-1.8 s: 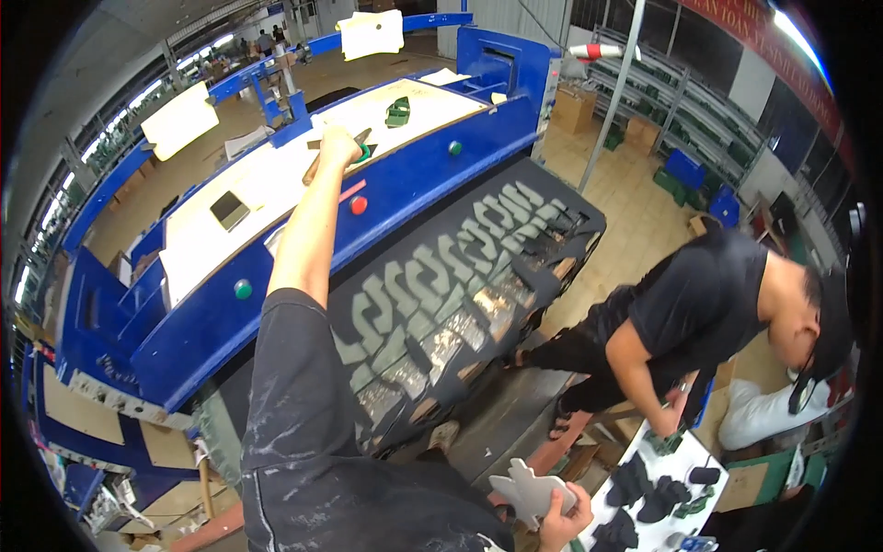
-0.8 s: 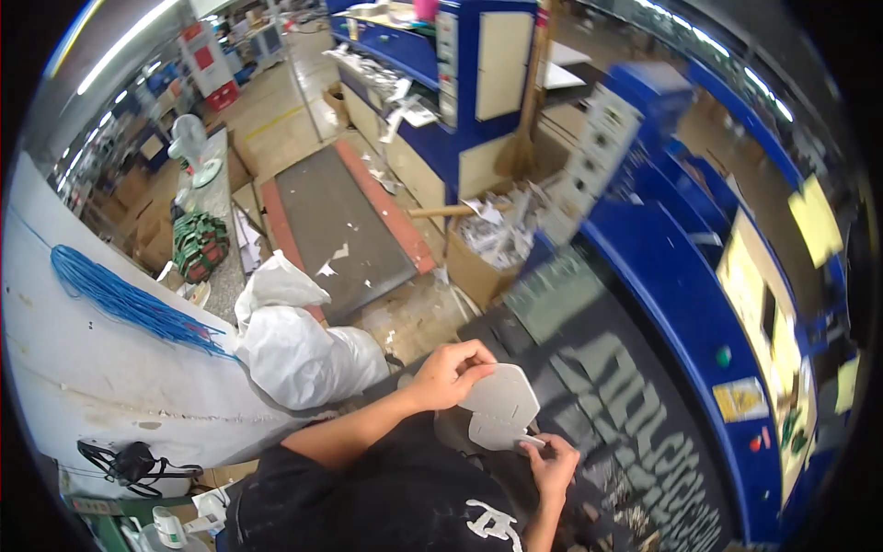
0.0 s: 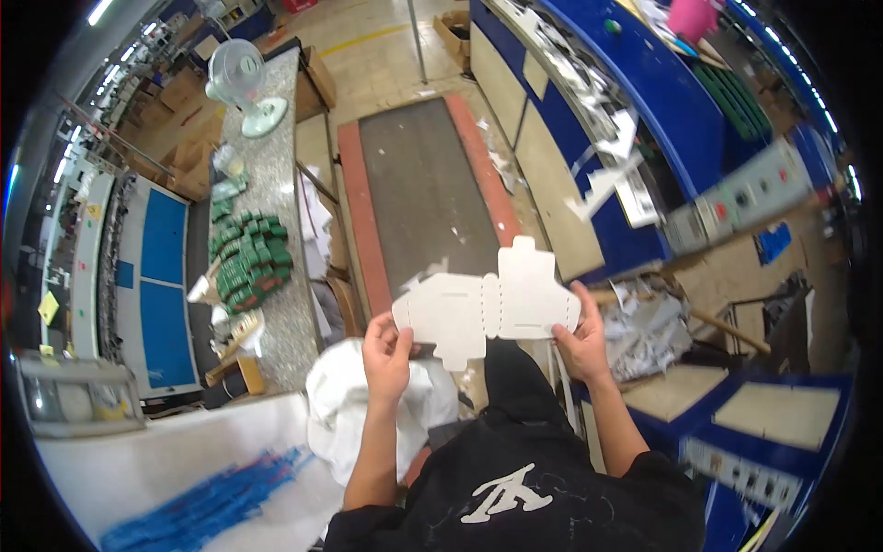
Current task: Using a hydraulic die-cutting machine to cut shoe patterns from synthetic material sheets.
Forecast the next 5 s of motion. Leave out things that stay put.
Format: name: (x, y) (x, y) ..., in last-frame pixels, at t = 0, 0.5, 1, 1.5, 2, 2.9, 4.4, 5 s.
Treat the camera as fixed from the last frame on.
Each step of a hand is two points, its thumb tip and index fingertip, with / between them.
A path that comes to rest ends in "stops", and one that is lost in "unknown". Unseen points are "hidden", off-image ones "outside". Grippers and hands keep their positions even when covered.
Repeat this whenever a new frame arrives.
grey die-cut pattern piece: (488, 305) (441, 74) outside outside stops
green and red cutting die: hidden hidden hidden hidden hidden hidden (589, 158) (596, 83)
sliding cutting table with grey sheet: (573, 97) (573, 97) (573, 97) (573, 97) (573, 97) (539, 89) (515, 116) (515, 116)
left hand: (407, 328)/(401, 313) (380, 93)/(366, 81) outside outside outside (500, 23)/(515, 11) (528, 53)/(548, 48) (542, 101)/(567, 104)
right hand: (553, 325)/(571, 284) (500, 95)/(501, 70) outside outside outside (516, 49)/(529, 51) (564, 153)/(613, 174) (573, 86)/(616, 79)

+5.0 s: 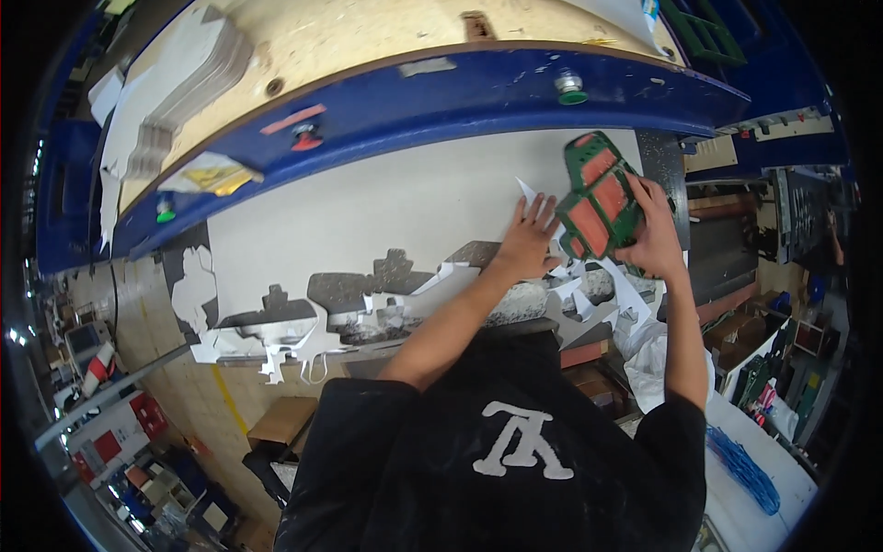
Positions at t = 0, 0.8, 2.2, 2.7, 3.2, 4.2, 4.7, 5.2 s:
green and red cutting die: (603, 196) (469, 204) stops
bunch of white sheet offcuts: (579, 287) (579, 287) (444, 321) (439, 316) (443, 311) (403, 326) (362, 326) (354, 337)
left hand: (557, 258)/(561, 219) (369, 304)/(336, 284) (382, 315)/(373, 314) (379, 324)/(361, 309) (250, 344)/(291, 353) (313, 328)/(328, 325) (345, 297)/(344, 297) (356, 319)/(347, 317)
right hand: (618, 247)/(625, 171) (541, 315)/(560, 281) (496, 326)/(520, 322) (489, 323)/(507, 312) (473, 317)/(494, 293) (556, 267)/(534, 266) (417, 342)/(414, 279) (373, 340)/(360, 293)

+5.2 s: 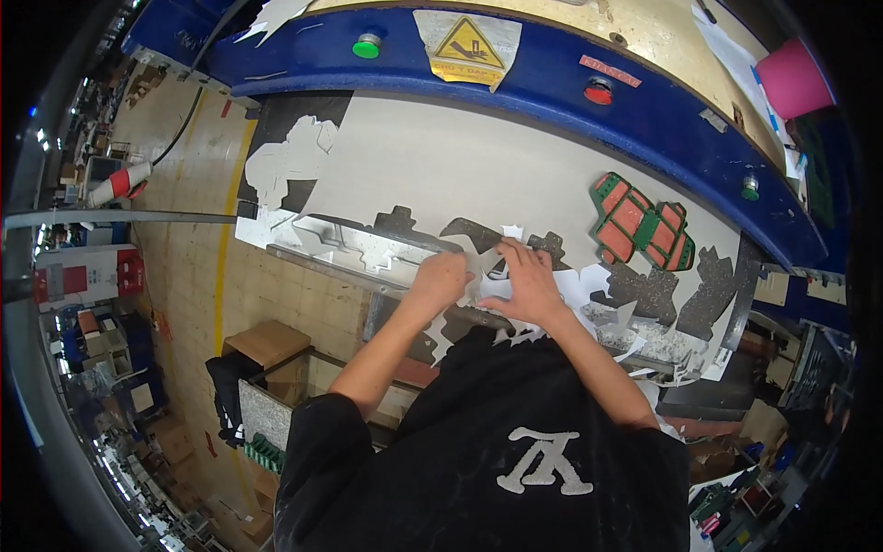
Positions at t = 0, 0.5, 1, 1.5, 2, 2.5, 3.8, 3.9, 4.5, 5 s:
bunch of white sheet offcuts: (499, 287) (546, 296) (568, 303) (577, 315) (585, 310) (581, 302) (646, 275) (643, 277) (683, 438) (747, 398)
left hand: (472, 274)/(459, 269) (457, 183)/(449, 152) (462, 227)/(453, 194) (464, 310)/(459, 305) (299, 219)/(289, 225) (341, 214)/(341, 220) (600, 246)/(611, 264) (592, 246)/(613, 269) (720, 364)/(729, 336) (683, 332)/(675, 322)
right hand: (485, 302)/(498, 250) (466, 279)/(486, 292) (548, 341)/(559, 302) (586, 362)/(580, 309) (582, 352)/(589, 328) (575, 342)/(581, 310) (632, 326)/(640, 322) (611, 330)/(624, 323) (691, 442)/(694, 448) (733, 409)/(737, 412)

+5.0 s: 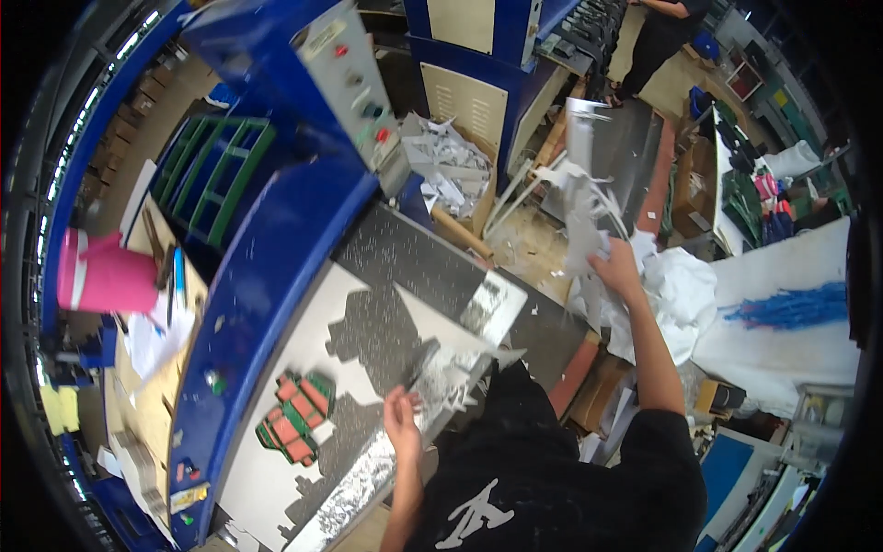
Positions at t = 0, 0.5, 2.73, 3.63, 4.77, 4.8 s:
bunch of white sheet offcuts: (586, 214) (441, 175) (444, 168) stops
left hand: (403, 397)/(402, 387) (414, 394)/(401, 385) (476, 464)/(465, 461) (457, 474)/(453, 472) (522, 435)/(509, 438) (520, 436)/(506, 440)
right hand: (587, 256)/(599, 240) (443, 186)/(456, 164) (576, 393)/(582, 390) (606, 411)/(605, 405) (598, 292)/(597, 291) (596, 297)/(594, 295)

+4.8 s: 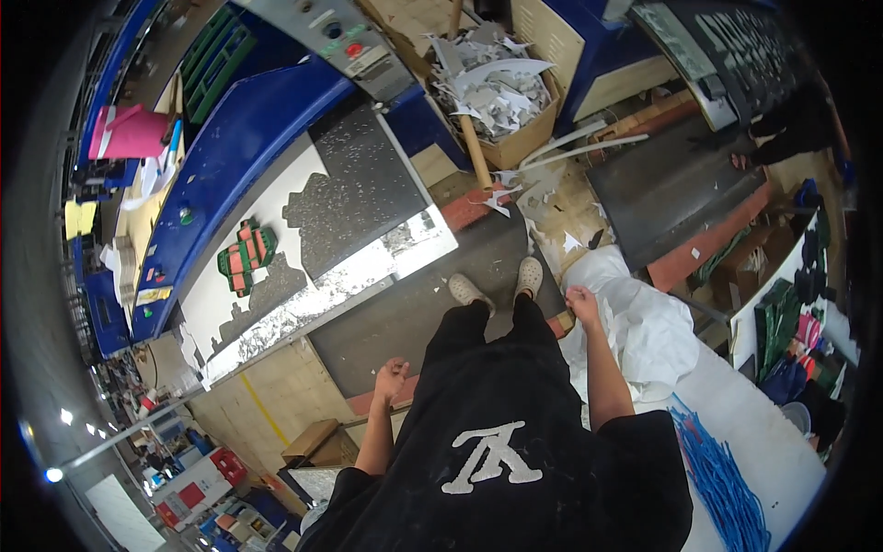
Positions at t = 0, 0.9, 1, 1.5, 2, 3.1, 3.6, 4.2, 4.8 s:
green and red cutting die: (247, 257) (247, 257) (244, 254) (243, 262) (204, 314) (221, 317) (223, 315) (216, 317) (197, 331)
left hand: (409, 363)/(402, 358) (258, 290)/(227, 288) (261, 280)/(226, 273) (243, 289)/(218, 272) (213, 334)/(194, 331) (204, 340)/(192, 331) (203, 344)/(184, 330) (198, 349)/(188, 343) (194, 364)/(187, 358)
right hand: (566, 289)/(568, 287) (369, 265)/(385, 232) (331, 274)/(330, 240) (273, 273)/(267, 241) (220, 321)/(216, 307) (223, 328)/(220, 319) (225, 326)/(221, 318) (219, 328)/(213, 316) (197, 336)/(190, 319)

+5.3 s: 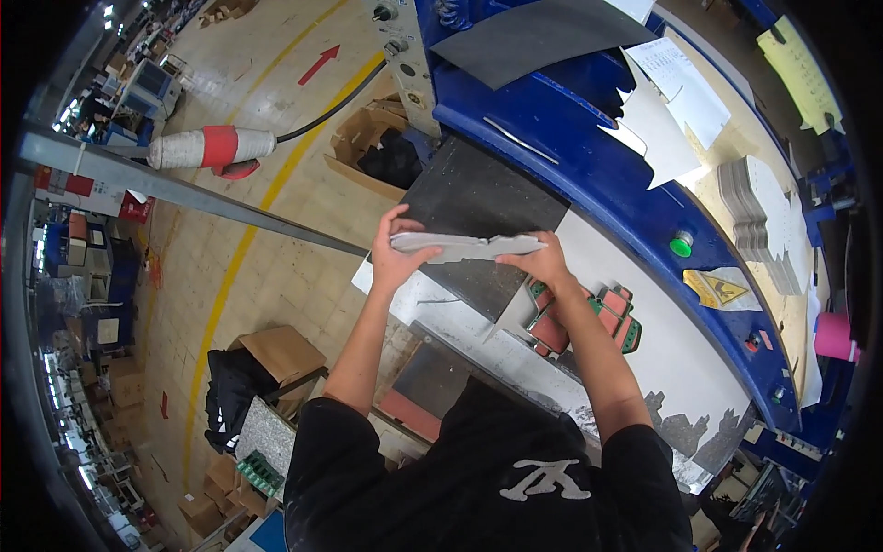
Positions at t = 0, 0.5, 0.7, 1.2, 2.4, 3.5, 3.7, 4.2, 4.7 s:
stack of grey die-cut pieces: (466, 247) (465, 244) (463, 240) (454, 251) (459, 257) (462, 271) (447, 259) (452, 254) (467, 253)
single grey die-cut piece: hidden hidden hidden (423, 234) (400, 209) hidden hidden (387, 187) hidden
left hand: (440, 253)/(409, 207) (407, 235)/(398, 223) (402, 245)/(396, 232) (399, 224)/(394, 209) (355, 202)/(362, 180) (408, 294)/(399, 265) (407, 267)/(389, 248) (396, 170)/(397, 151) (446, 261)/(455, 205)
right hand: (496, 263)/(512, 244) (489, 269)/(507, 233) (489, 272)/(509, 233) (496, 271)/(514, 257) (496, 270)/(505, 255) (513, 264)/(516, 252) (520, 260)/(517, 243) (515, 251)/(516, 240) (512, 253)/(512, 233)

